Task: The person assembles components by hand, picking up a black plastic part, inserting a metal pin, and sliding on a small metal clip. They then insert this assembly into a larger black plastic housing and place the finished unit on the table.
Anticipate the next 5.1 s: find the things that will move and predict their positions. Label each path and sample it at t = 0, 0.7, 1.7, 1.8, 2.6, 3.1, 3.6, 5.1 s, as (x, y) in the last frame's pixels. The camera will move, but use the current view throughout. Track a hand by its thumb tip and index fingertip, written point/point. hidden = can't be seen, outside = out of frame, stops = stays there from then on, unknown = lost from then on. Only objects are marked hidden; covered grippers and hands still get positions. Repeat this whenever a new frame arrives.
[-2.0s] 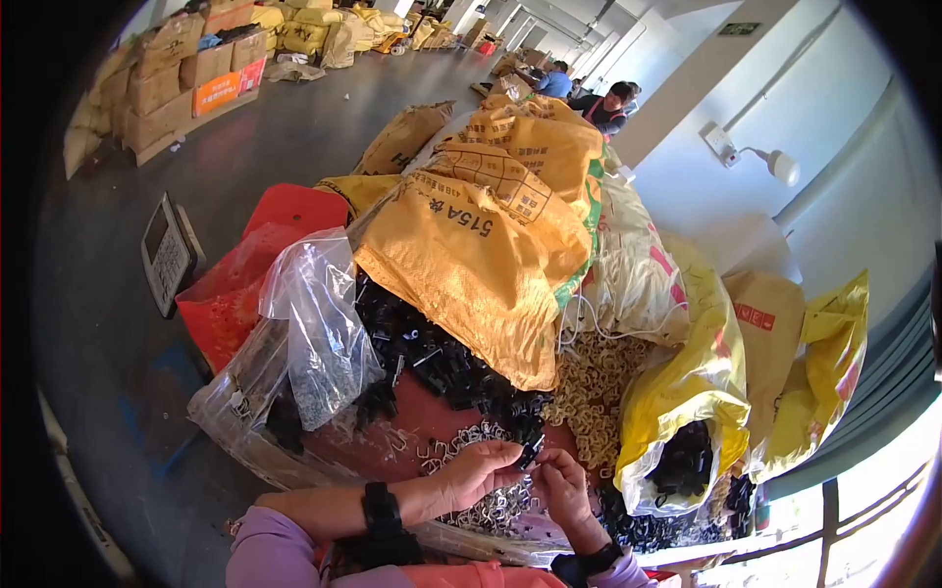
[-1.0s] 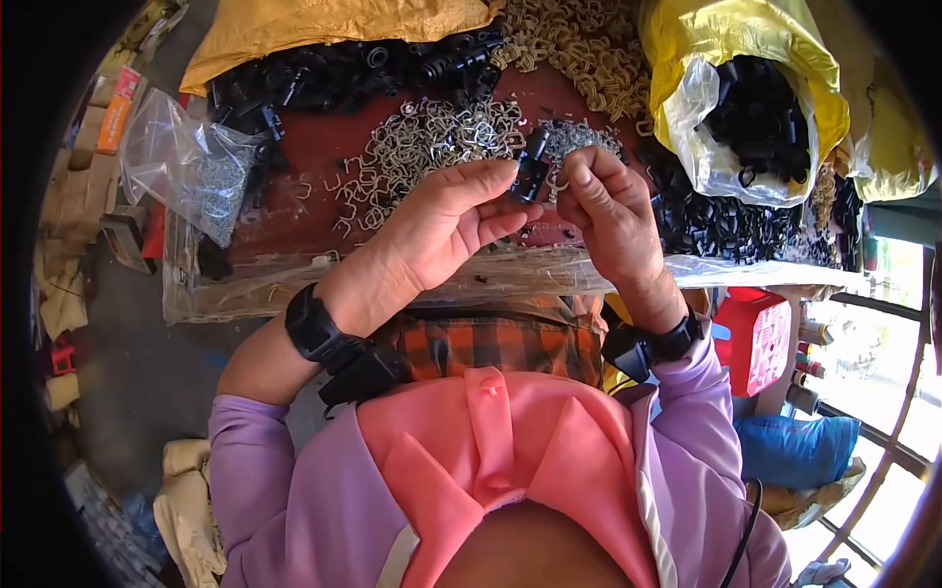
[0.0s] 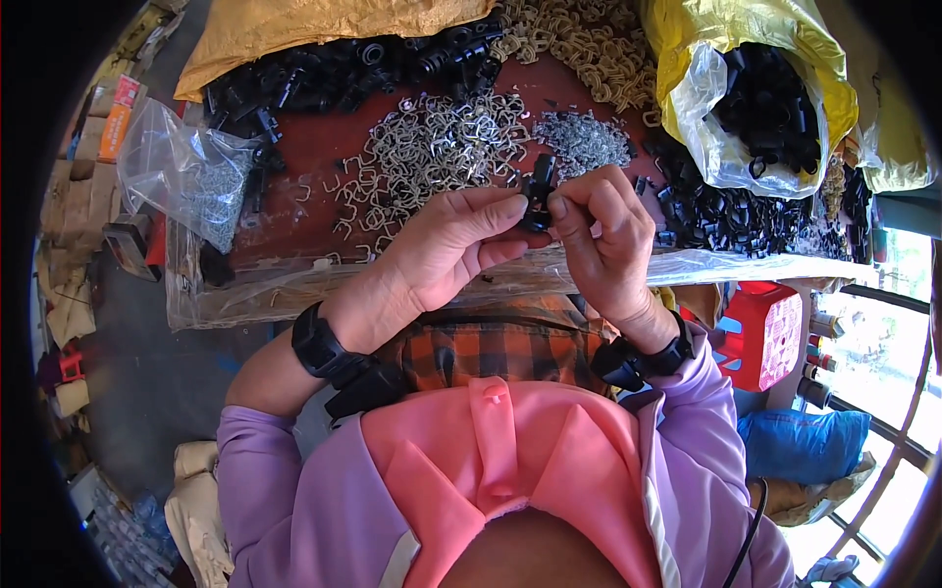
black plastic spindle part: (539, 194) (510, 208) (489, 187) (488, 188) (452, 155) (447, 149) stops
left hand: (509, 199)/(532, 198) (493, 215)/(509, 212) (464, 194)/(481, 195) (465, 193)/(483, 195) (432, 166)/(455, 164) (427, 162)/(449, 162) stops
right hand: (554, 206)/(565, 205) (511, 226)/(525, 198) (484, 212)/(503, 202) (486, 214)/(501, 200) (530, 68)/(528, 45) (541, 74)/(536, 52) (537, 82)/(534, 72) (474, 177)/(469, 165)

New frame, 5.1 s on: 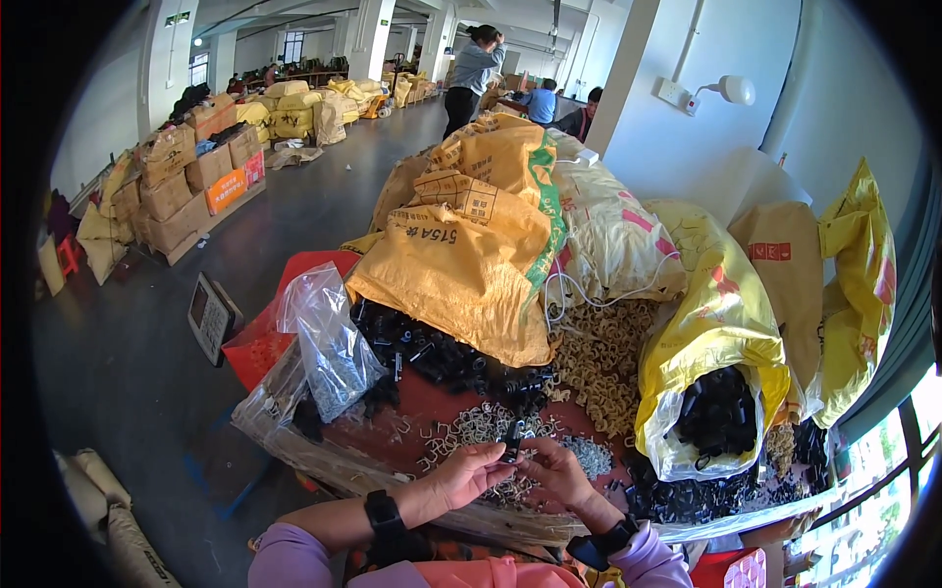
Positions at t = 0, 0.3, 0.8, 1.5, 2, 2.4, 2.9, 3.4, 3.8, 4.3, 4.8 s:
black plastic spindle part: (511, 444) (514, 448) (528, 444) (534, 455) (533, 459) (529, 468) (540, 477) (539, 482) (540, 480) (543, 479) (552, 479)
tan plastic clip: (527, 454) (526, 462) (545, 451) (549, 468) (546, 476) (535, 490) (549, 479) (537, 483) (538, 484) (543, 484) (548, 481)
small black plastic clip: hidden hidden hidden hidden hidden hidden hidden hidden (617, 481) (600, 474) (555, 479)
left hand: (498, 447)/(510, 449) (502, 453)/(513, 455) (512, 448)/(522, 451) (519, 460)/(528, 461) (518, 463)/(525, 463) (515, 468)/(525, 468) (526, 478)/(534, 478) (531, 480)/(536, 484) (532, 480)/(536, 486) (538, 479)/(543, 482) (544, 482)/(548, 483)
right hand: (521, 463)/(518, 455) (529, 465)/(533, 455) (559, 447)/(552, 455) (553, 474)/(549, 474) (546, 482)/(551, 469) (543, 497)/(549, 489) (565, 473)/(558, 473) (550, 483)/(549, 479) (616, 484)/(622, 474) (605, 477)/(601, 478) (552, 490)/(553, 491)

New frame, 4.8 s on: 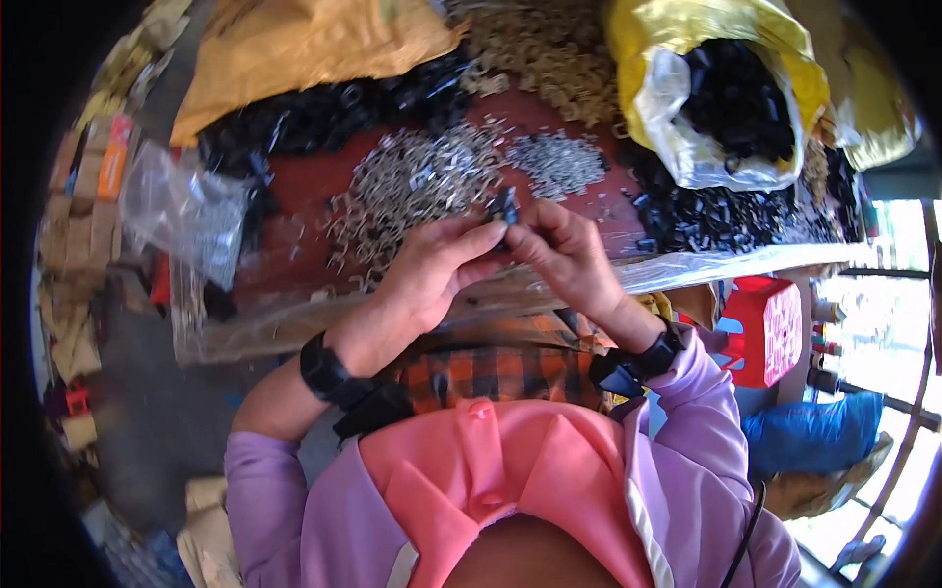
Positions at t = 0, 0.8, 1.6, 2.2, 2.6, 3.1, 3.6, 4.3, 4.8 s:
black plastic spindle part: (505, 216) (517, 211) (501, 191) (486, 231) (484, 240) (486, 222) (488, 198) (521, 224) hidden
tan plastic clip: (499, 222) (513, 219) (498, 201) hidden hidden hidden hidden hidden hidden
black cylindrical housing: hidden hidden (680, 134) (539, 235) (533, 252) (521, 260) (519, 212) (546, 253) (669, 294)
left hand: (490, 227)/(502, 225) (502, 214)/(512, 222) (486, 192)/(500, 187) (495, 233)/(507, 222) (498, 245)/(506, 237) (499, 234)/(514, 214) (505, 228)/(508, 186) (529, 248)/(525, 205) (451, 192)/(446, 164)
right hand: (510, 236)/(515, 235) (714, 140)/(727, 129) (682, 157)/(677, 125) (530, 264)/(518, 211) (518, 277)/(510, 226) (507, 308)/(478, 203) (519, 250)/(492, 163) (579, 244)/(519, 182) (698, 293)/(660, 261)

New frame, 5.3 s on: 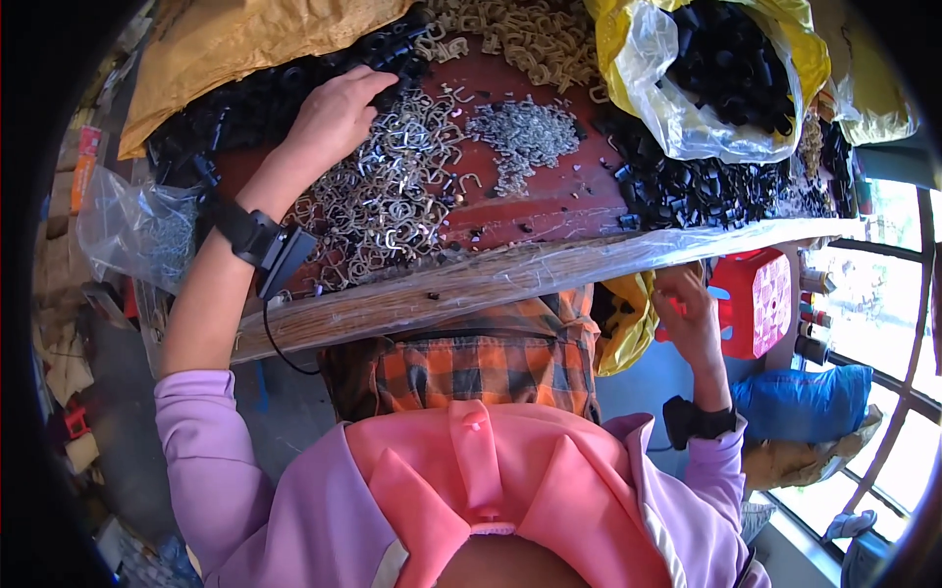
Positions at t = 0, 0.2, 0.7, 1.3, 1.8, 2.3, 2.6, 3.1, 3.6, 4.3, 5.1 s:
black plastic spindle part: hidden hidden (345, 189) (445, 220) (481, 264) (484, 271) (476, 268) (461, 259) (447, 254) (441, 263) (423, 258)
small dark hand tool: hidden hidden hidden (580, 232) (504, 234) (499, 237) (490, 236) (472, 225) hidden hidden hidden
left hand: (372, 103)/(391, 76) (358, 106)/(372, 80) (333, 175)/(361, 162) (428, 216)/(452, 200) (469, 243)/(498, 237) (485, 262)/(504, 253) (473, 259)/(496, 246) (451, 250)/(475, 241) (424, 258)/(452, 248) (416, 263)/(446, 261) (397, 260)/(425, 260)
right hand: (661, 294)/(664, 281) (634, 231)/(632, 221) (589, 189)/(602, 183) (557, 227)/(559, 220) (506, 273)/(505, 262) (501, 276)/(499, 266) (491, 274)/(487, 260) (477, 262)/(473, 249) (478, 299)/(459, 272) (479, 251)/(467, 209) (467, 225)/(467, 202)

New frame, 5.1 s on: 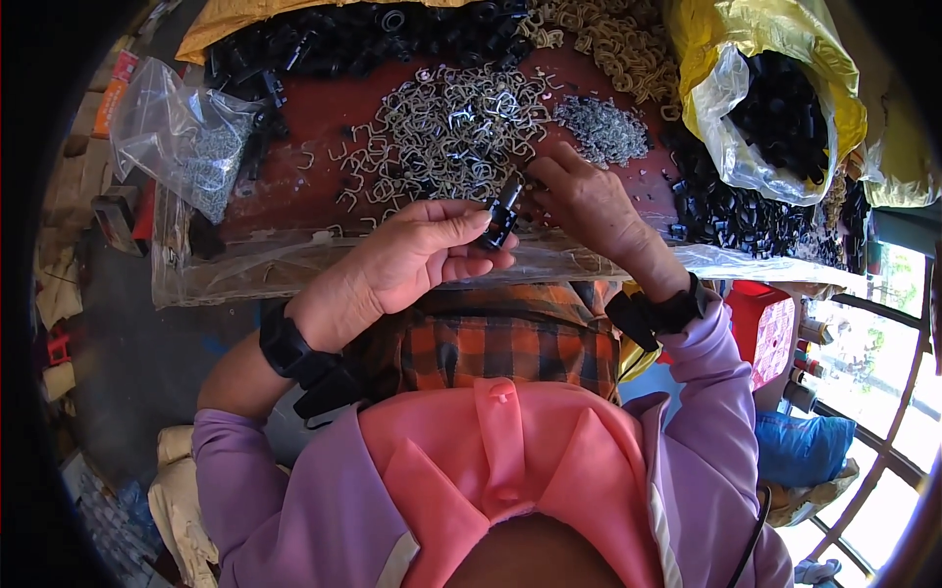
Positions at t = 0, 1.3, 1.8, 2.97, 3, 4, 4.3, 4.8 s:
black plastic spindle part: (502, 213) (513, 152) (536, 173) (526, 206) (528, 204) (437, 158) (402, 158) (394, 165)
left hand: (477, 209)/(502, 217) (492, 164)/(515, 157) (517, 180)/(537, 172) (523, 204)/(537, 204) (523, 204)/(536, 204) (419, 161)/(444, 160) (378, 162)/(406, 158) (374, 162)/(397, 157)
right hand: (536, 197)/(541, 174) (549, 179)/(544, 186) (554, 192)/(563, 189) (544, 222)/(556, 219) (542, 225)/(553, 219) (545, 234)/(541, 210) (560, 155)/(555, 148) (549, 44)/(565, 45)

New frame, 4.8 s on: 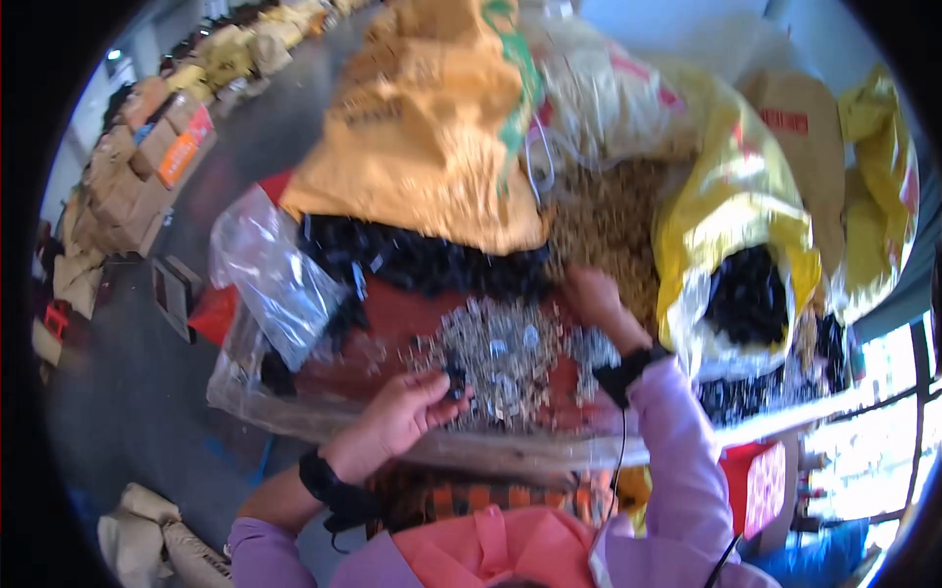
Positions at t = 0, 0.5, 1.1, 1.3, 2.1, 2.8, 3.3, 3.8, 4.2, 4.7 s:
black plastic spindle part: (455, 381) (494, 361) (493, 360) (491, 355) (511, 378) (517, 389) (476, 373) (469, 376) (459, 377) (456, 370)
tan plastic clip: hidden (545, 340) (524, 366) (523, 360) (521, 392) (520, 399) (477, 369) (471, 370) (461, 371) (458, 373)
left hand: (442, 376)/(457, 375) (480, 357)/(497, 360) (481, 361)/(493, 365) (480, 359)/(492, 362) (502, 388)/(512, 382) (511, 394)/(520, 394) (469, 365)/(481, 367) (463, 366)/(472, 368) (449, 368)/(463, 370) (447, 364)/(462, 371)
right hand: (565, 281)/(576, 280) (540, 349)/(538, 344) (524, 373)/(518, 366) (525, 371)/(519, 363) (528, 389)/(529, 389) (523, 392)/(532, 380) (507, 418)/(513, 407) (507, 406)/(510, 399) (517, 407)/(519, 400) (600, 392)/(598, 381)

